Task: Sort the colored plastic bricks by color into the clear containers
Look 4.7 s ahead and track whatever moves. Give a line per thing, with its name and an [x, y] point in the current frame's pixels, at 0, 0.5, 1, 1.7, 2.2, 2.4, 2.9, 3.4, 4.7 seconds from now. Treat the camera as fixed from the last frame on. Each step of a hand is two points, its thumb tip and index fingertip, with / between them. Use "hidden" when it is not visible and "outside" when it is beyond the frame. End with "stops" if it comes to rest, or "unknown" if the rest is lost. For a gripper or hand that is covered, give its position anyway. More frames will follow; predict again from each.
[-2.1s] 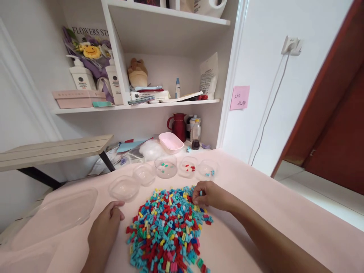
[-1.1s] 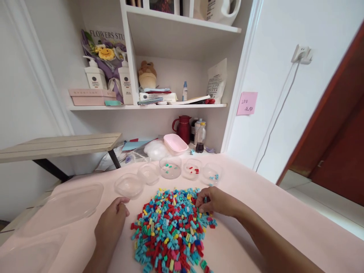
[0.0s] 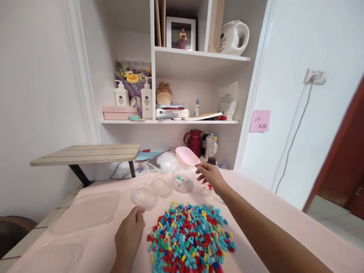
right hand: [197, 168]/[196, 167] [215, 205]/[212, 206] [220, 230]/[217, 225] [219, 231]/[217, 226] [220, 222]/[218, 221] [214, 212]/[212, 212] [193, 171]/[191, 168] [216, 197]/[212, 198] [214, 222]/[211, 225]

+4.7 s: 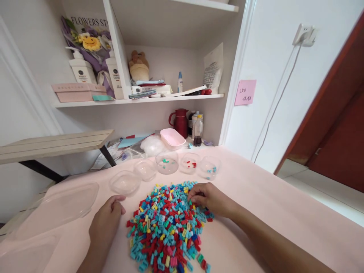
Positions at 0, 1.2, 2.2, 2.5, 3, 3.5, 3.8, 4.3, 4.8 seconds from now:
right hand: [193, 200]/[190, 203] [189, 167]/[187, 168] [199, 178]/[192, 177] [192, 180]/[186, 179] [194, 176]/[182, 179] [185, 190]/[179, 179] [183, 198]/[174, 197] [184, 196]/[175, 194] [180, 201]/[173, 199]

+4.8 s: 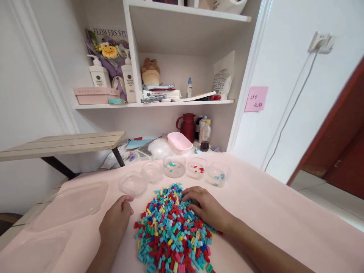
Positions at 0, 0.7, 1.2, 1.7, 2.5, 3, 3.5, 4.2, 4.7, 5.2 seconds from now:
pile of colored plastic bricks: [173, 227] [173, 227] [173, 227] [173, 227] [173, 227] [173, 227] [173, 236] [176, 228] [174, 230] [170, 228]
left hand: [126, 205]/[132, 201] [126, 204]/[131, 201] [126, 203]/[131, 201] [125, 205]/[132, 202] [125, 206]/[132, 202] [126, 205]/[133, 201] [126, 205]/[133, 200] [134, 205]/[142, 200] stops
right hand: [189, 206]/[182, 204] [199, 182]/[195, 184] [202, 181]/[199, 179] unknown

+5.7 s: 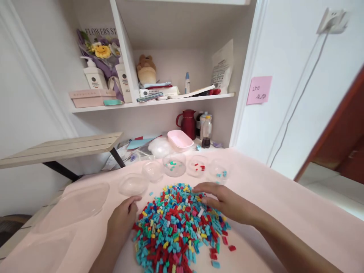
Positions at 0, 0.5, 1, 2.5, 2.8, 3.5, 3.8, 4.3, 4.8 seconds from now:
right hand: [202, 202]/[192, 195] [197, 209]/[191, 212] [194, 215]/[188, 218] [191, 211]/[192, 213] [200, 193]/[194, 193] [205, 201]/[198, 200] [209, 190]/[202, 191] [206, 199]/[202, 198] [201, 194]/[198, 195]

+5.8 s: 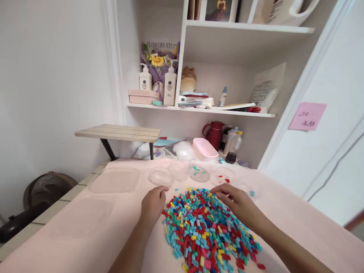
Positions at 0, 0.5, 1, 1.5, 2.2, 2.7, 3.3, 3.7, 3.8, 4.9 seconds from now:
right hand: [216, 193]/[210, 194] [181, 195]/[174, 195] [190, 186]/[184, 187] [235, 188]/[225, 189] [238, 207]/[227, 205] [236, 207]/[230, 206] [235, 201]/[231, 202] [236, 204]/[231, 206] stops

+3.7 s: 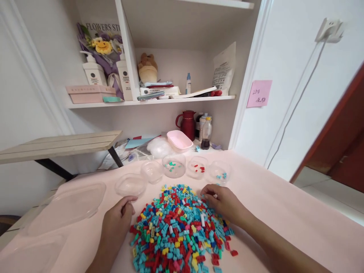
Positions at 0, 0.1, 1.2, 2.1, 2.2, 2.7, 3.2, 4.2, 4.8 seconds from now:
left hand: [131, 204]/[135, 201] [131, 205]/[135, 203] [128, 204]/[132, 200] [128, 204]/[132, 200] [128, 205]/[132, 200] [128, 204]/[133, 200] [129, 204]/[133, 200] [127, 206]/[133, 202] [127, 208]/[133, 211]
right hand: [208, 197]/[204, 199] [208, 196]/[204, 198] [210, 197]/[204, 196] [208, 197]/[199, 195] [209, 197]/[201, 195] [208, 197]/[199, 195] [208, 198]/[205, 200] [210, 193]/[209, 195] [206, 190]/[207, 192]

